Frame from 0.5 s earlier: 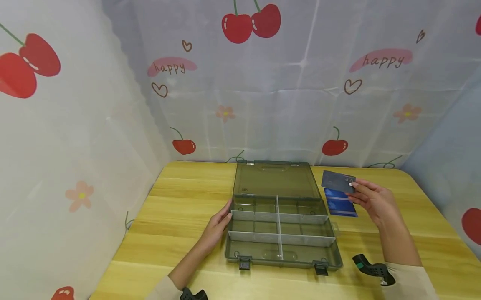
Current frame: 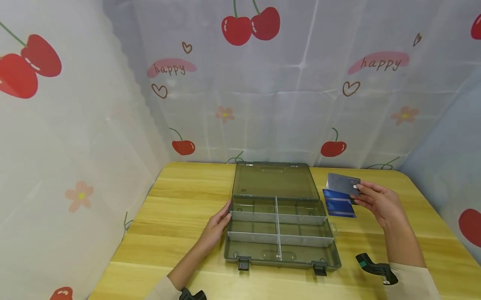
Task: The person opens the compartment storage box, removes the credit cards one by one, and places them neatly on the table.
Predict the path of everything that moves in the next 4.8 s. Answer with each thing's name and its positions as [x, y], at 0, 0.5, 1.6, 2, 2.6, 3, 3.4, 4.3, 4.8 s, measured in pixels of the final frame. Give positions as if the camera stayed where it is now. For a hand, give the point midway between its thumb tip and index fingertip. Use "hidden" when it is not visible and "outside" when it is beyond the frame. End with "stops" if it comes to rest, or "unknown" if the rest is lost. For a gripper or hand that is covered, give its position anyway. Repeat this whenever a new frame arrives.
black credit card: [343, 184] [346, 186] [353, 191] [355, 192] [357, 195] [357, 198] [359, 201] [366, 205] [369, 208]
right hand: [359, 185] [362, 185] [368, 190] [369, 190] [372, 194] [372, 197] [373, 199] [380, 203] [382, 205]

